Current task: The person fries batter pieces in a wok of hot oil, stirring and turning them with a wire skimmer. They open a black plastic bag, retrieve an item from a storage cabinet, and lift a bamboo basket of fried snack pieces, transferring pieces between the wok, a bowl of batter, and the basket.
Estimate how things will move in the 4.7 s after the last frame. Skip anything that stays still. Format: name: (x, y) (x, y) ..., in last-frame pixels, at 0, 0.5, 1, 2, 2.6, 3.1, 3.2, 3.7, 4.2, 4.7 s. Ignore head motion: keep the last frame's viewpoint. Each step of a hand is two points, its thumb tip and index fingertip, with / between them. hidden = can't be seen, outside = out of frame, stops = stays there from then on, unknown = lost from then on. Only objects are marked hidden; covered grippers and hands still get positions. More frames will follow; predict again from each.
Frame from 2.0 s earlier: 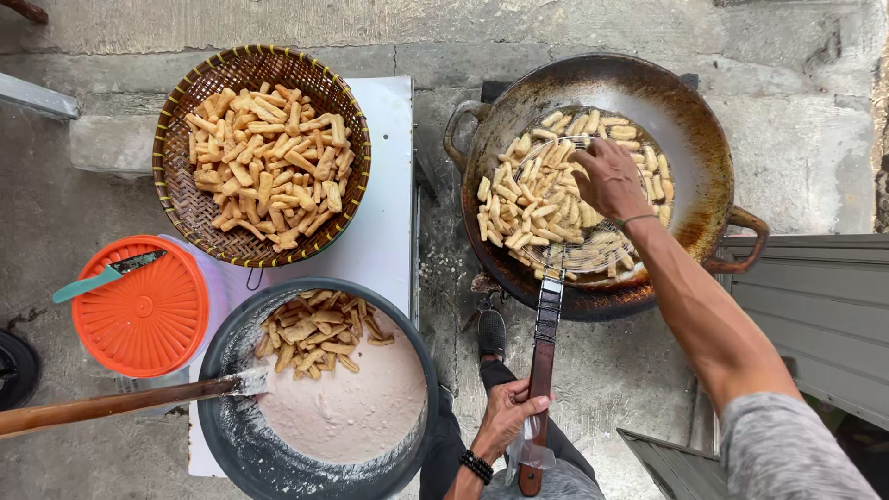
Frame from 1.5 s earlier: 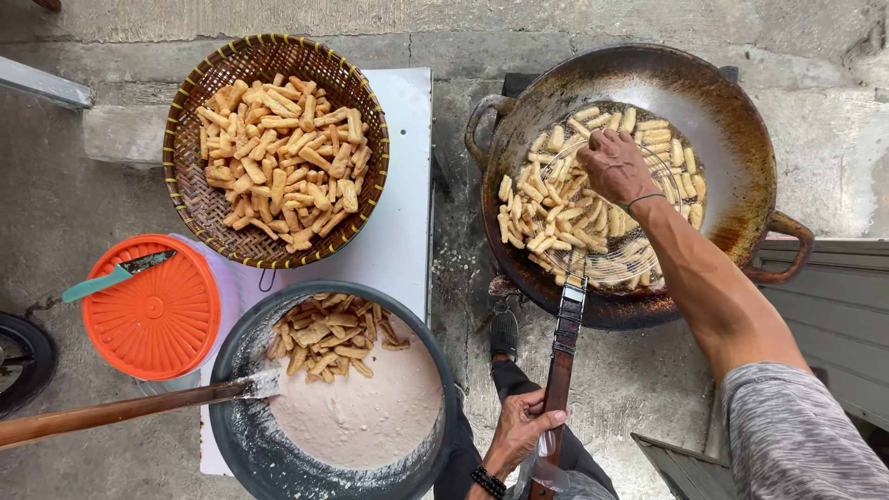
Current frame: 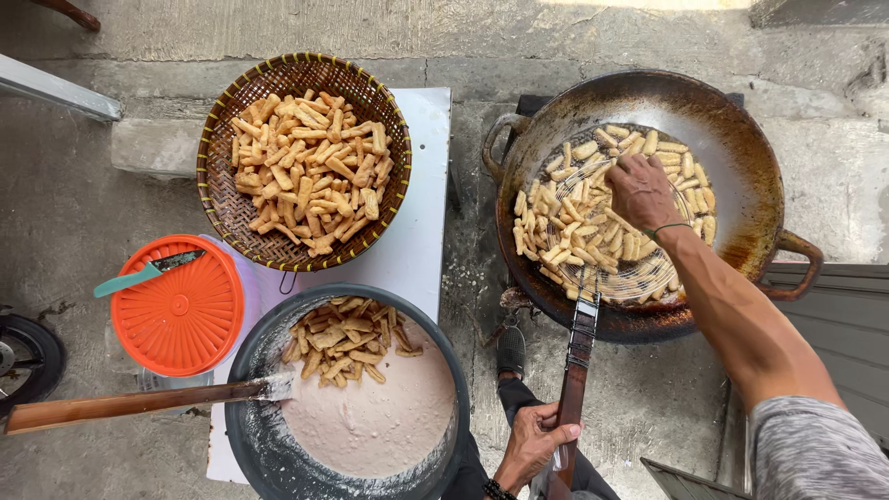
wire skimmer with wooden handle: (585, 314) (582, 308) (579, 304) (658, 314) (730, 303) (609, 289) (616, 287) (688, 306) (611, 308) (611, 291)
small clear plastic wrap: (543, 481) (533, 458) (525, 422) (273, 456) hidden hidden hidden hidden hidden hidden
left hand: (577, 428)/(577, 416) (572, 413)/(573, 401) (559, 386)/(566, 387) (244, 422)/(244, 418) (265, 380)/(291, 385) (250, 384)/(283, 393) (249, 384)/(282, 392) (248, 384)/(279, 393) (247, 382)/(276, 392) (246, 383)/(271, 390)
right hand: (606, 176)/(609, 181) (716, 183)/(712, 180) outside/(615, 496) (606, 417)/(610, 407) (647, 405)/(669, 393) (583, 379)/(585, 367) (586, 400)/(592, 375) (640, 437)/(673, 411) (573, 374)/(578, 372) (592, 416)/(613, 384)

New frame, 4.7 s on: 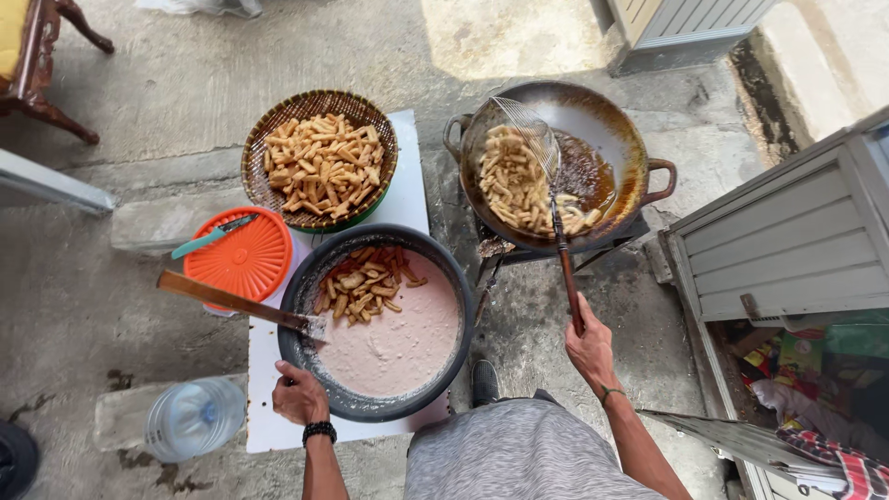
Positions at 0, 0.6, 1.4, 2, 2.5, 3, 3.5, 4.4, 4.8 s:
wire skimmer with wooden handle: (556, 218) (621, 228) (569, 223) (580, 245) (580, 215) (618, 212) (583, 216) (556, 204) (560, 234)
right hand: (570, 320)/(578, 290) (595, 317)/(602, 307) (589, 334)/(598, 300) (573, 337)/(576, 318) (584, 327)/(596, 297) (600, 308)/(617, 282) (585, 328)/(595, 302) (564, 260)/(556, 255) (561, 302)/(550, 300)

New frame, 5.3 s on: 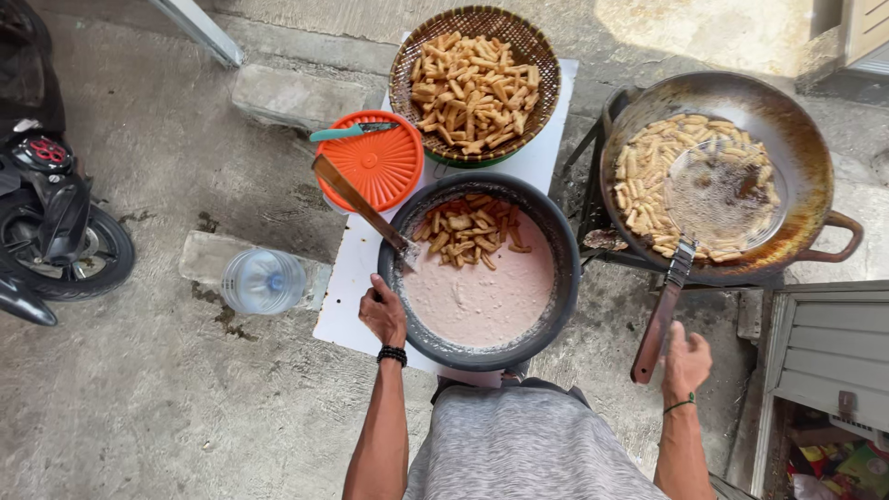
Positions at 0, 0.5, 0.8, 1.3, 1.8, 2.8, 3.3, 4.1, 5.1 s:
black plastic bag: hidden hidden hidden hidden hidden hidden hidden (767, 438) (432, 416)
left hand: (373, 272)/(388, 298) (389, 276)/(399, 300) (394, 278)/(402, 303) (351, 309)/(349, 294) (379, 234)/(389, 231) (600, 291)/(594, 295) (608, 314)/(596, 313) (569, 400)/(552, 392) (372, 492)/(355, 486)
right hand: (676, 315)/(692, 326) (588, 292)/(588, 289) (580, 302)/(589, 292) (573, 295)/(591, 290) (563, 382)/(573, 378) (879, 471)/(884, 472) (871, 436)/(874, 441) (779, 452)/(781, 453) (510, 453)/(505, 423)

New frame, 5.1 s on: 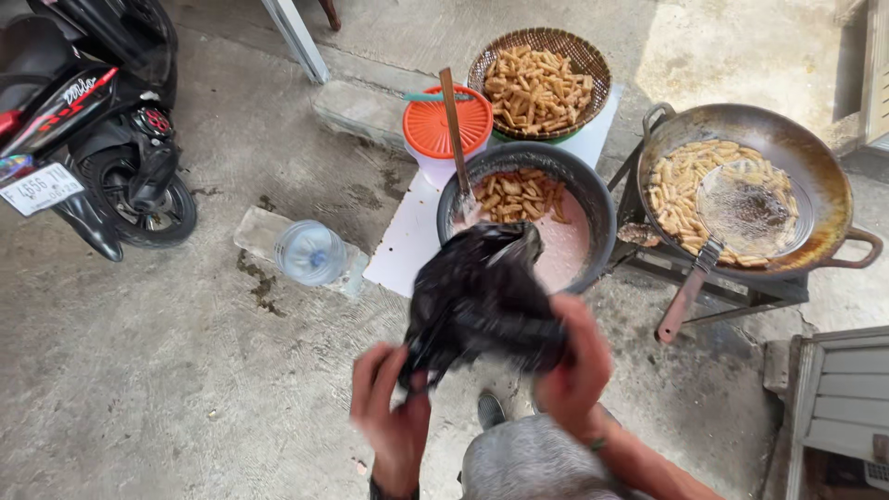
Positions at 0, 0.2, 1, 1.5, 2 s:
bamboo basket of fried snacks: (539, 83) (539, 83) (534, 98) (545, 100) (619, 69)
black plastic bag: (479, 306) (395, 377) (339, 254) (304, 117) outside
left hand: (411, 376)/(400, 358) (378, 413)/(361, 402) (276, 240)/(263, 242) (235, 13)/(243, 25) outside
right hand: (546, 348)/(547, 314) (469, 390)/(467, 383) (574, 128)/(582, 137) (588, 132)/(593, 119) (670, 121)/(681, 108)

